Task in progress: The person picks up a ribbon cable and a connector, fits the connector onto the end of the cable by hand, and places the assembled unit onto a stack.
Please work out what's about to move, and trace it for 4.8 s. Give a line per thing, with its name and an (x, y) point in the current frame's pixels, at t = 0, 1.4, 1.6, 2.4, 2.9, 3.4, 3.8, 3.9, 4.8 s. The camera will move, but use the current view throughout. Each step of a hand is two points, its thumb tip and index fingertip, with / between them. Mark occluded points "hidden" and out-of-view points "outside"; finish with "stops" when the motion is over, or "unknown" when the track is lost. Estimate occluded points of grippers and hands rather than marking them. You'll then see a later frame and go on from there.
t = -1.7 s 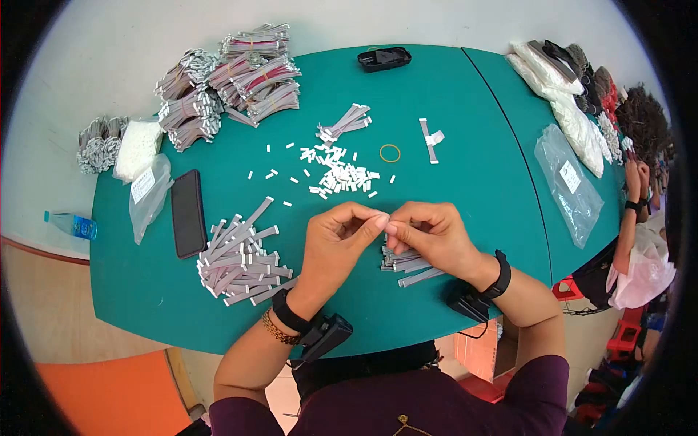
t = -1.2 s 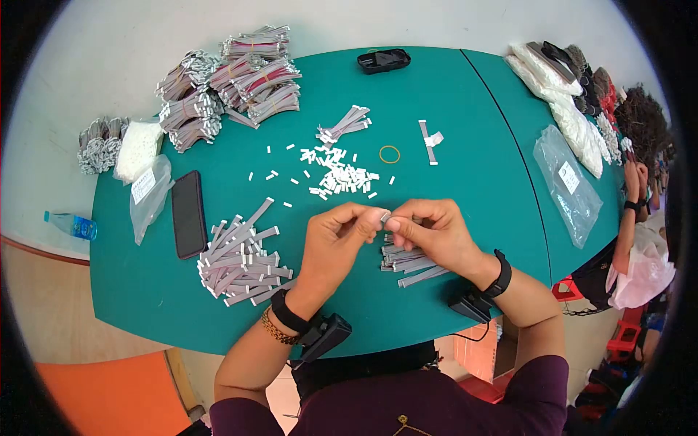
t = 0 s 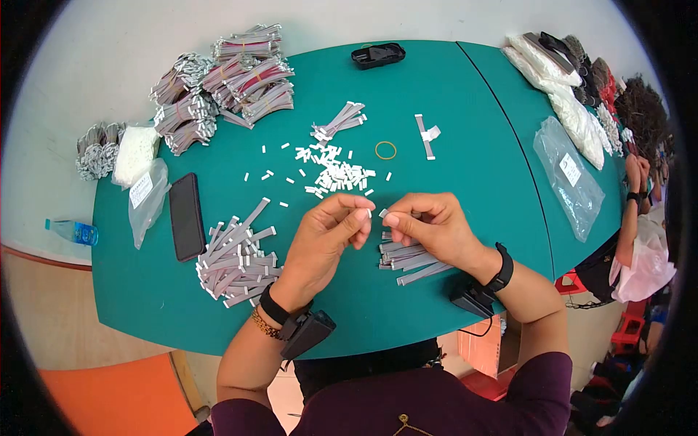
small white connector: (369, 214) (375, 217) (376, 217) (378, 219) (380, 222) stops

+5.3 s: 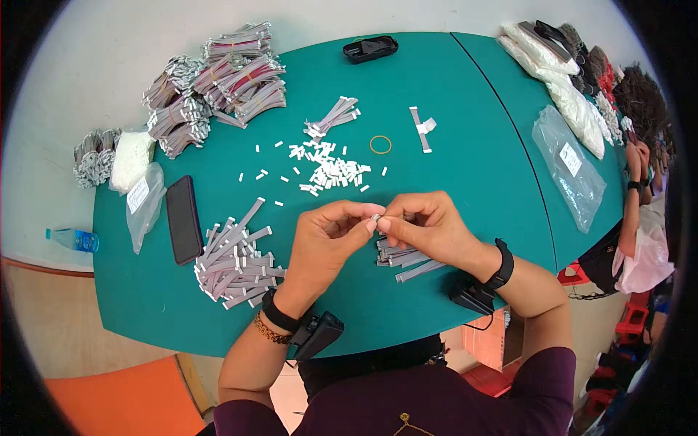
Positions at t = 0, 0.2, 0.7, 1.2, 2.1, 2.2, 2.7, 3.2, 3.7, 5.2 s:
left hand: (374, 225)/(378, 210) (374, 224)/(379, 210) (377, 226)/(382, 208) (377, 226)/(384, 211) (372, 221)/(380, 207) (372, 221)/(380, 208) (372, 220)/(379, 206) (371, 216)/(364, 229) (375, 220)/(368, 236) (367, 209)/(366, 236)
right hand: (383, 222)/(385, 233) (383, 221)/(385, 234) (386, 219)/(387, 232) (388, 219)/(390, 234) (384, 221)/(388, 231) (384, 222)/(387, 231) (383, 222)/(387, 232) (380, 227)/(383, 237) (381, 233)/(386, 248) (379, 231)/(387, 246)

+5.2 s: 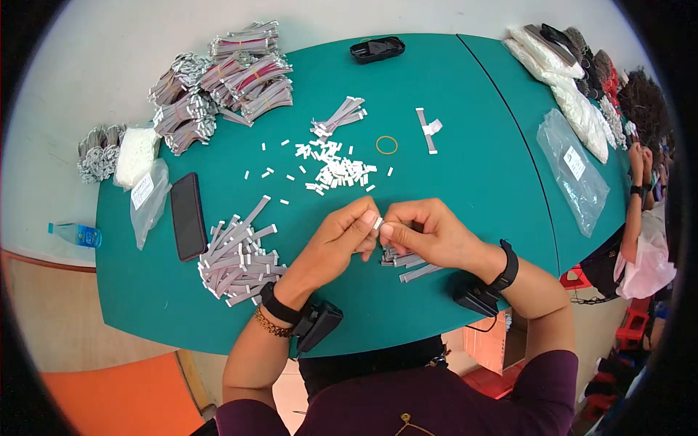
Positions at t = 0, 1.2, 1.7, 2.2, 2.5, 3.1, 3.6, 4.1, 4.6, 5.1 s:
grey ribbon cable: (382, 226) (384, 223) (378, 219) (384, 221) (386, 222) (380, 223) (382, 224) (384, 216) (385, 220) (374, 208)
left hand: (373, 208)/(372, 236) (380, 215)/(370, 237) (365, 203)/(357, 229) (377, 217)/(377, 218) (376, 219)/(380, 221) (372, 216)/(376, 222) (374, 218)/(377, 222) (366, 206)/(375, 203) (375, 210)/(373, 226) (354, 198)/(349, 214)
right hand: (385, 231)/(392, 246) (382, 230)/(395, 241) (385, 228)/(388, 215) (389, 222)/(391, 225) (391, 225)/(394, 233) (386, 221)/(392, 234) (389, 227)/(396, 234) (391, 216)/(394, 233) (385, 223)/(394, 239) (390, 212)/(396, 222)

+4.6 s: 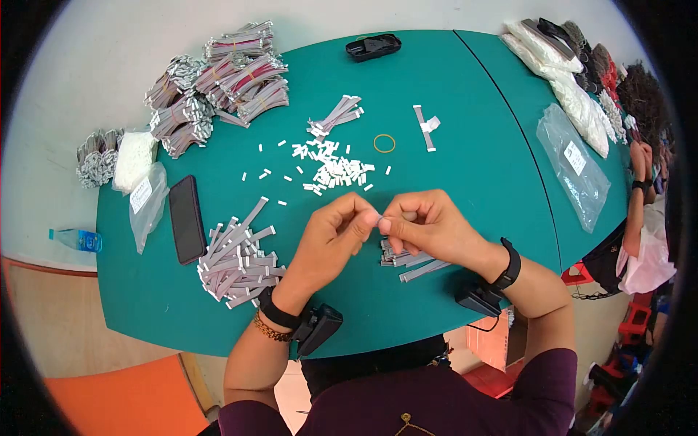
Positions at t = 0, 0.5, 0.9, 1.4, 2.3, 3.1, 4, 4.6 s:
grey ribbon cable: (383, 220) (371, 208) (396, 191) (395, 218) (383, 227) (387, 224) (389, 231) (391, 233)
small white connector: hidden hidden hidden (406, 248) (393, 255) (398, 254) (401, 252) (405, 257)
left hand: (372, 210)/(371, 226) (351, 199)/(346, 215) (384, 226)/(381, 227) (379, 217)/(377, 209) (370, 215)/(371, 218) stops
right hand: (383, 223)/(392, 239) (388, 212)/(394, 222) (410, 176)/(407, 181) (394, 206)/(387, 208) (383, 219)/(375, 225) (387, 214)/(379, 221) (387, 222)/(384, 232) (389, 221)/(386, 234)

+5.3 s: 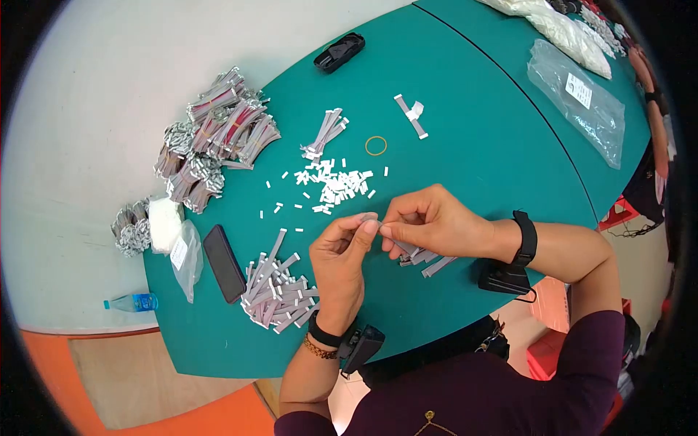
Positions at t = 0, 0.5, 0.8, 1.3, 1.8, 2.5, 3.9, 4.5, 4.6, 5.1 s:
grey ribbon cable: (397, 240) (395, 239) (402, 241) (399, 234) (399, 234) (400, 233) (378, 221) (380, 217) stops
left hand: (370, 225)/(369, 216) (366, 224)/(365, 219) (371, 227)/(372, 222) (373, 228)/(371, 217) (367, 223)/(372, 222) (371, 227)/(372, 218) (361, 219)/(376, 219) (337, 215)/(338, 211) (331, 219)/(326, 210) (341, 222)/(340, 198)
right hand: (386, 231)/(390, 241) (386, 234)/(387, 243) (385, 228)/(385, 239) (387, 221)/(384, 230) (386, 220)/(383, 232) (387, 222)/(383, 231) (386, 222)/(386, 235) (385, 219)/(389, 234) stops

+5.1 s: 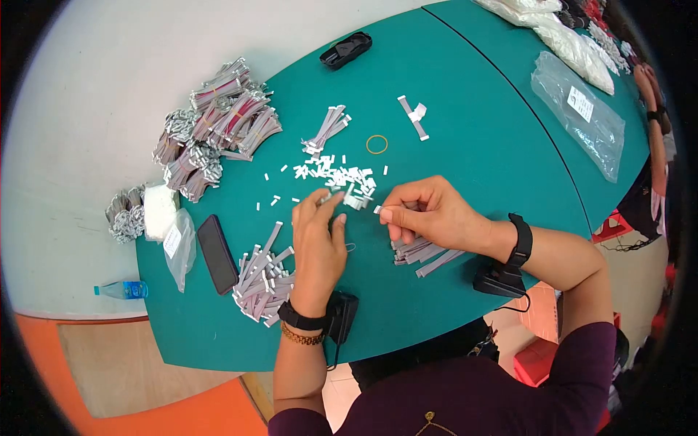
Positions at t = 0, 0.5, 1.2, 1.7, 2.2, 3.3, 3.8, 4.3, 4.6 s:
grey ribbon cable: (380, 210) (380, 208) (379, 209) (377, 215) (378, 214) (376, 226) stops
small white connector: hidden hidden (360, 222) (363, 219) (363, 214) (370, 223) stops
left hand: (339, 218)/(339, 193) (341, 227)/(338, 215) (361, 227)/(356, 221) (359, 220)/(360, 210) (360, 220)/(365, 208) (365, 224)/(371, 214) (364, 224)/(372, 216) unknown
right hand: (385, 213)/(388, 228) (385, 212)/(389, 226) (386, 213)/(389, 227) (385, 218)/(384, 231) (385, 219)/(384, 229) (383, 230)/(383, 242) stops

